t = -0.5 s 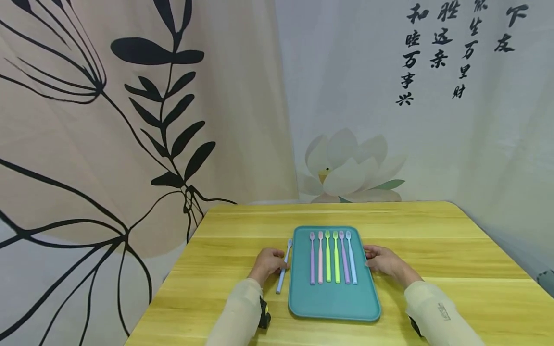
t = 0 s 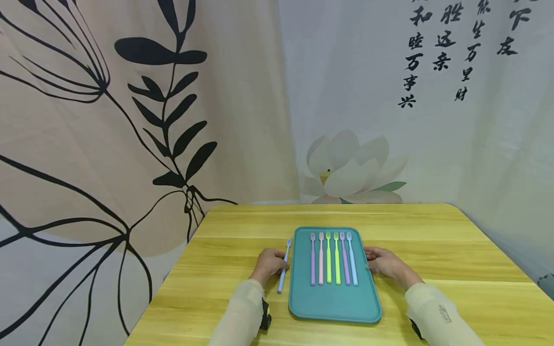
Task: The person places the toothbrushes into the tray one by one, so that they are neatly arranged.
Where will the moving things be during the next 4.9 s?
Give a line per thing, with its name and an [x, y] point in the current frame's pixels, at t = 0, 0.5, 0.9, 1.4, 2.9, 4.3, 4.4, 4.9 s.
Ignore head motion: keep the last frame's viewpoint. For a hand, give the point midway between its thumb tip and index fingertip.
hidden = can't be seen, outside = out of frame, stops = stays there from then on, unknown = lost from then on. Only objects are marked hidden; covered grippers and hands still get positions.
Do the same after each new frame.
light blue toothbrush: [284, 266] [284, 265] [283, 265] [279, 260] [280, 247] [298, 248] stops
left hand: [282, 261] [281, 261] [281, 259] [277, 257] [278, 240] [295, 241] stops

